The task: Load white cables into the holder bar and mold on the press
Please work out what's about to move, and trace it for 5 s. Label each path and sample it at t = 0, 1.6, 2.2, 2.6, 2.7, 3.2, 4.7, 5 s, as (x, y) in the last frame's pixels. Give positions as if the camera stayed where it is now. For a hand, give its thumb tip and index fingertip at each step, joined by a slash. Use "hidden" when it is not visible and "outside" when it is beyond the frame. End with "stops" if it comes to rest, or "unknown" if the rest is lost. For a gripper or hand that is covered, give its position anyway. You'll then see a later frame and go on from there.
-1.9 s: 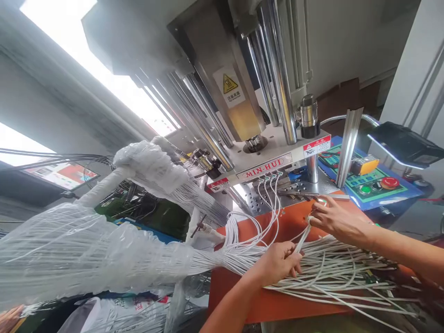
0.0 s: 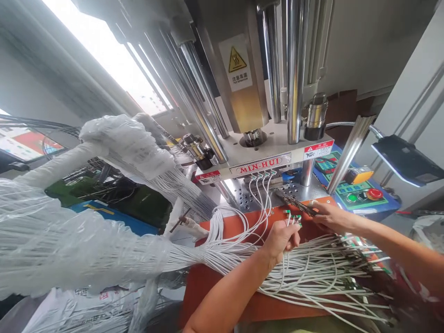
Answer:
few white cables with green tips: (288, 235) (290, 237) (274, 227) (269, 223) (269, 223) (272, 232) (279, 232) (280, 228)
left hand: (301, 227)/(297, 238) (303, 233)/(301, 238) (280, 197)/(284, 210) (281, 203)/(280, 208) (284, 205)/(281, 209) (290, 210)/(281, 215) (284, 204)/(284, 213) (285, 210)/(285, 214)
right hand: (315, 221)/(312, 218) (308, 232)/(301, 224) (300, 231)/(301, 225) (298, 230)/(301, 225) (298, 230)/(301, 225) (298, 229)/(296, 216) stops

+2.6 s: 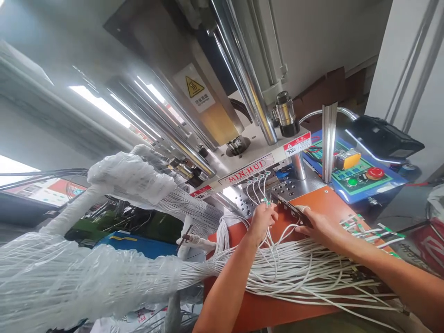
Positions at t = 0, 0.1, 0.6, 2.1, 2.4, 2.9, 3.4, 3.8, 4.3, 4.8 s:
few white cables with green tips: (268, 225) (268, 225) (272, 233) (279, 232) (279, 228) (281, 227) stops
left hand: (276, 203)/(277, 208) (278, 205)/(278, 209) (285, 208)/(279, 214) (280, 203)/(282, 212) (281, 209)/(283, 213) (282, 211)/(277, 206) (281, 210)/(280, 210) (286, 211)/(288, 213) stops
right hand: (298, 227)/(301, 221) (298, 227)/(301, 221) (298, 226)/(295, 213) (300, 225)/(296, 212) (299, 224)/(296, 210) (299, 225)/(296, 209) (299, 224)/(296, 210) (299, 224)/(296, 209) (300, 225)/(295, 210) (299, 224)/(297, 215)

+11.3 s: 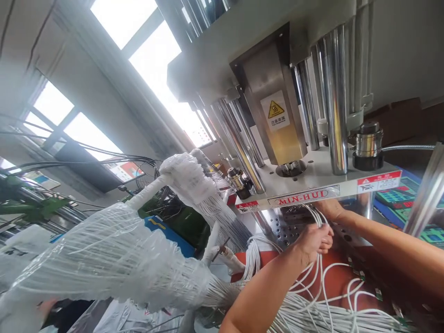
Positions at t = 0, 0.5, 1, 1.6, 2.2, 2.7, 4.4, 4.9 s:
long metal holder bar: hidden hidden (411, 306) (399, 303) (368, 284) (367, 280) hidden (318, 204)
long metal holder bar: hidden hidden hidden (360, 242) (350, 238) stops
few white cables with green tips: (340, 280) (340, 280) (340, 280) (346, 294) (348, 302) (352, 301) (303, 227) (312, 238)
few white cables with molded ends: (318, 224) (231, 223) hidden hidden hidden hidden hidden hidden
left hand: (336, 226)/(332, 239) (227, 211)/(225, 218) (335, 270)/(337, 255) (347, 279)/(354, 260) (346, 281)/(348, 262) (344, 276)/(345, 258) (285, 206)/(289, 205) (312, 216)/(316, 208)

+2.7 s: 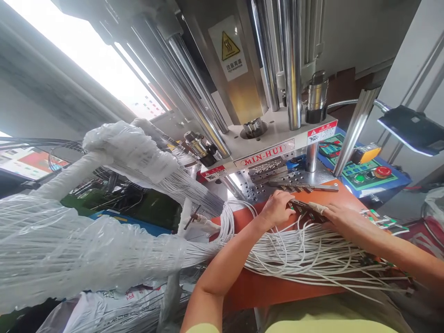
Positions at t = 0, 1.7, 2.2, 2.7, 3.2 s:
long metal holder bar: (309, 210) hidden (278, 164) (270, 164) hidden
few white cables with green tips: (300, 228) (267, 187) (274, 194) (269, 188) (270, 190)
left hand: (295, 212)/(296, 200) (251, 171)/(254, 170) (273, 175)/(276, 168) (256, 176)/(261, 169) (256, 180)/(263, 170)
right hand: (319, 223)/(305, 206) (278, 165)/(276, 161) (287, 167)/(278, 169) unknown

